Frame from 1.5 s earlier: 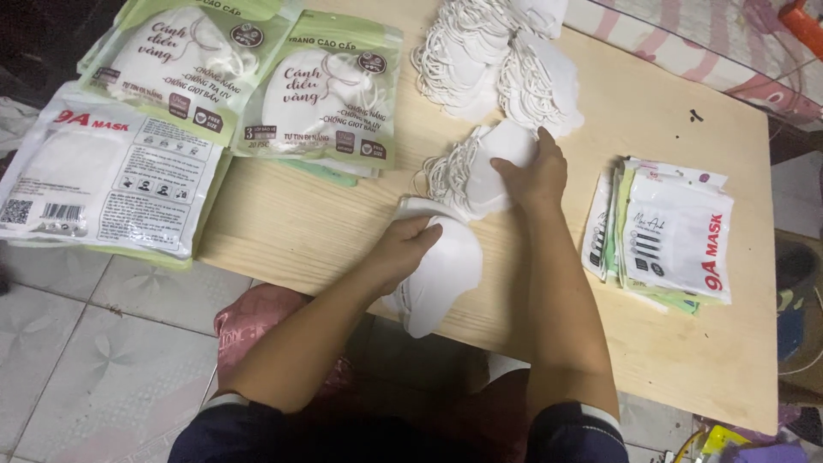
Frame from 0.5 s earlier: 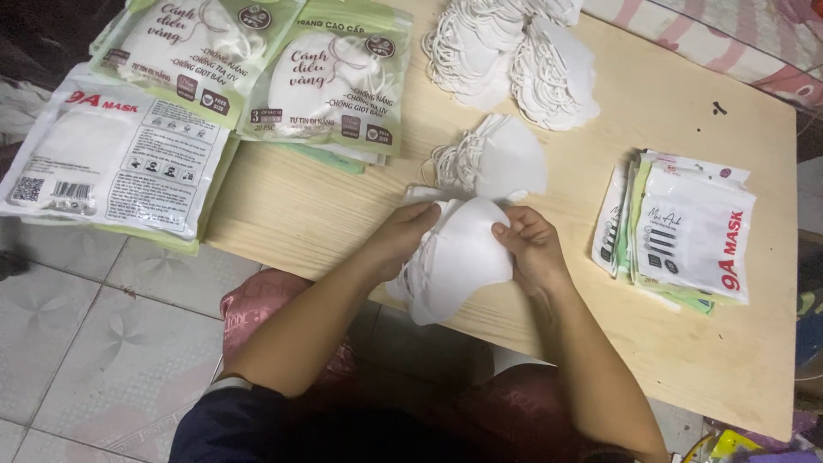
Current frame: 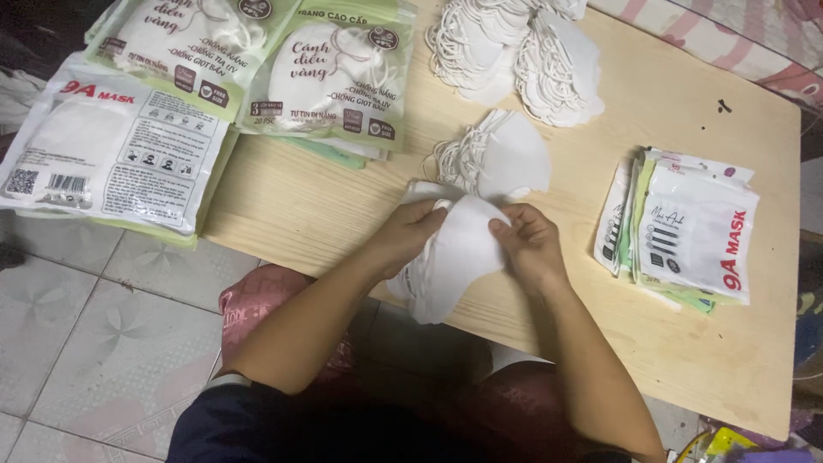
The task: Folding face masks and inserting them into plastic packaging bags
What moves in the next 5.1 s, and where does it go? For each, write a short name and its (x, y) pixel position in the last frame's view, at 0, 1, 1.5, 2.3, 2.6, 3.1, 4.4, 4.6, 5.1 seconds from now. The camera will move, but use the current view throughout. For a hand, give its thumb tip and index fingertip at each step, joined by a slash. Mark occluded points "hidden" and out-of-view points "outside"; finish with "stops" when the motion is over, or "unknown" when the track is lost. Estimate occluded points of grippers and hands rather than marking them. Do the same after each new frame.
stack of white face masks: (431, 268) (446, 259) (443, 252) (425, 263) (430, 265) (438, 262) (438, 264) (438, 258) (451, 259)
few white face masks: hidden hidden (503, 153) (494, 255) (463, 252) (463, 247) (481, 239) (511, 244) (464, 253)
left hand: (449, 203)/(462, 212) (446, 205)/(455, 211) (434, 206)/(444, 194) (436, 189)/(451, 202) (450, 190)/(462, 206) (446, 198)/(454, 206) (446, 208)/(460, 212) (446, 204)/(457, 208) (450, 216)/(455, 220)
right hand: (497, 220)/(499, 215) (490, 204)/(492, 202) (508, 152)/(554, 121) (526, 227)/(540, 205) (491, 225)/(498, 215) (487, 222)/(496, 215) (510, 213)/(514, 209) (547, 211)/(549, 210) (495, 219)/(498, 221)

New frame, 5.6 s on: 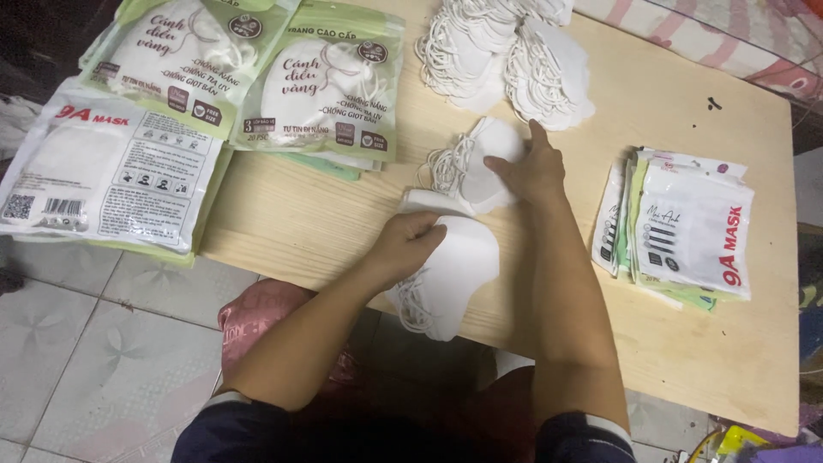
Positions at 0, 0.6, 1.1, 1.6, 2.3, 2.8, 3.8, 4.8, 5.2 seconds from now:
stack of white face masks: (446, 268) (445, 271) (437, 273) (429, 276) (436, 272) (450, 274) (449, 278) (453, 280) (457, 284)
few white face masks: (489, 161) (513, 172) (533, 245) (471, 262) (514, 270) (466, 271) hidden hidden hidden
white face mask: hidden hidden hidden hidden hidden hidden (506, 164) (472, 271) hidden
left hand: (437, 227)/(445, 230) (438, 221)/(446, 227) (432, 226)/(440, 228) (446, 209)/(454, 220) (439, 223)/(443, 223) (453, 227)/(453, 218) (439, 238)/(455, 227) (456, 225)/(463, 227) (448, 217)/(459, 210)
right hand: (492, 160)/(534, 124) (558, 171)/(561, 161) (579, 214)/(587, 202) (504, 235)/(507, 226) (538, 228)/(542, 218) (485, 235)/(486, 228) (539, 166)/(544, 160) (496, 248)/(500, 235) (519, 232)/(519, 227)

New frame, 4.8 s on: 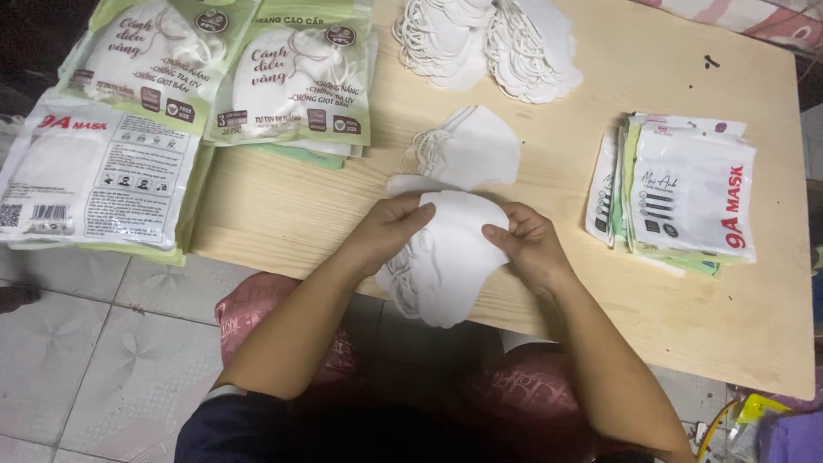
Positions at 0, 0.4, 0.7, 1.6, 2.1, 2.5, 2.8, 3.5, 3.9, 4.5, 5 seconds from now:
stack of white face masks: (440, 261) (444, 265) (453, 260) (428, 297) (428, 297) (428, 297) (428, 297) (428, 297) (428, 297) (436, 261) (487, 184)
small stack of folded white masks: hidden (454, 233) (412, 191) (448, 243) (435, 213) (456, 231) (449, 239) (370, 192) (346, 188) (366, 194) (386, 216)
left hand: (437, 205)/(447, 206) (428, 197)/(440, 189) (367, 160)/(381, 147) (410, 196)/(420, 167) (365, 169)/(387, 150) (377, 186)/(397, 177) (405, 191)/(429, 180) (327, 149)/(342, 132) (318, 141)/(327, 120) (327, 148)/(341, 127) (349, 162)/(363, 146)
right hand: (482, 226)/(486, 212) (504, 208)/(504, 203) (498, 209)/(498, 206) (477, 251)/(483, 200) (528, 219)/(530, 200) (529, 222)/(533, 208) (492, 223)/(486, 220) (452, 231)/(469, 207) (431, 244)/(424, 199) (425, 246)/(435, 179) (491, 186)/(524, 162)

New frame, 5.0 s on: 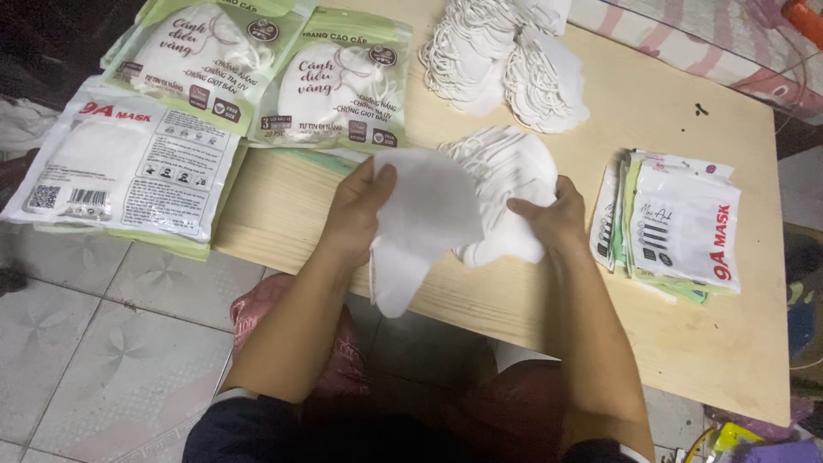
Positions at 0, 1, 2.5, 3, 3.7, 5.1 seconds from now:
stack of white face masks: (508, 199) (496, 173) stops
small stack of folded white masks: (418, 221) (451, 260) (463, 270) (459, 270) (455, 266) (457, 274)
white face mask: hidden hidden (504, 205) (503, 202) (573, 219) (466, 272)
left hand: (389, 168)/(401, 155) (454, 219)/(464, 226) (467, 228)/(482, 219) (462, 229)/(476, 224) (458, 229)/(455, 244) (463, 223)/(473, 234)
right hand: (509, 203)/(539, 183) (574, 239)/(586, 227) (515, 216)/(541, 190) (535, 207)/(541, 201) (622, 205)/(635, 207) (476, 244)/(484, 228)

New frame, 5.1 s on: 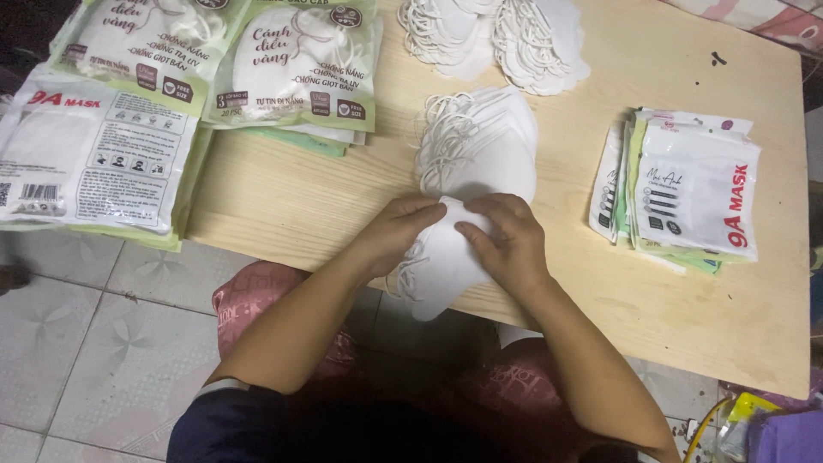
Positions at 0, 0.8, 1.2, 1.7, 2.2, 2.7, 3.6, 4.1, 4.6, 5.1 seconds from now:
small stack of folded white masks: (441, 257) (446, 261) (450, 260) (450, 261) (433, 264) (428, 258) (448, 253) (446, 253) (423, 265) (437, 261)
white face mask: hidden hidden (487, 177) (494, 179) (503, 241) (499, 293) hidden hidden hidden hidden
few white face masks: hidden hidden hidden hidden hidden hidden (489, 171) (502, 162) (500, 245) (463, 249)
left hand: (445, 202)/(458, 213) (451, 213)/(465, 213) (449, 216)/(460, 215) (445, 214)/(456, 213) (442, 207)/(453, 207) (442, 202)/(453, 201) stops
right hand: (460, 224)/(467, 207) (464, 227)/(479, 212) (506, 173)/(530, 149) (536, 160)/(541, 159) (520, 209)/(524, 201) (485, 223)/(490, 217) (505, 177)/(531, 150) (547, 153)/(556, 144) (545, 223)/(560, 203) (485, 216)/(488, 206)

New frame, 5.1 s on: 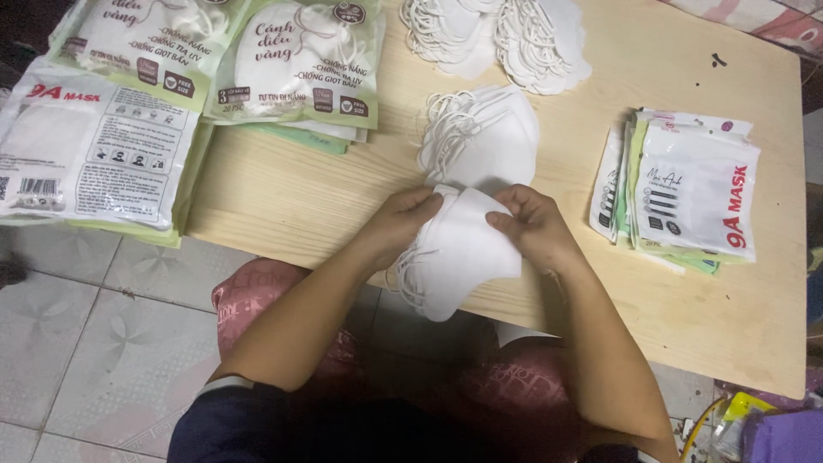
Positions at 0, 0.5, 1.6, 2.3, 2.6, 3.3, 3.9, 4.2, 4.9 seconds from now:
small stack of folded white masks: (440, 260) (435, 258) (449, 253) (435, 261) (422, 262) (449, 250) (449, 251) (452, 251) (443, 250)
few white face masks: hidden hidden (490, 164) (516, 210) (487, 248) (462, 244) (456, 248) hidden hidden
few white face masks: hidden hidden hidden hidden hidden hidden hidden (494, 152) (529, 151)
left hand: (445, 190)/(457, 196) (443, 194)/(453, 198) (454, 207)/(459, 201) (449, 203)/(455, 197) (449, 201)/(454, 196) (445, 193)/(453, 194) (434, 186)/(446, 189) (442, 211)/(439, 160) (432, 208)/(449, 203)
right hand: (488, 216)/(491, 205) (512, 199)/(512, 192) (510, 175)/(544, 143) (575, 177)/(585, 167) (524, 203)/(527, 182) (486, 207)/(481, 191) (480, 205)/(470, 193) (498, 174)/(500, 159) (571, 150)/(598, 138)

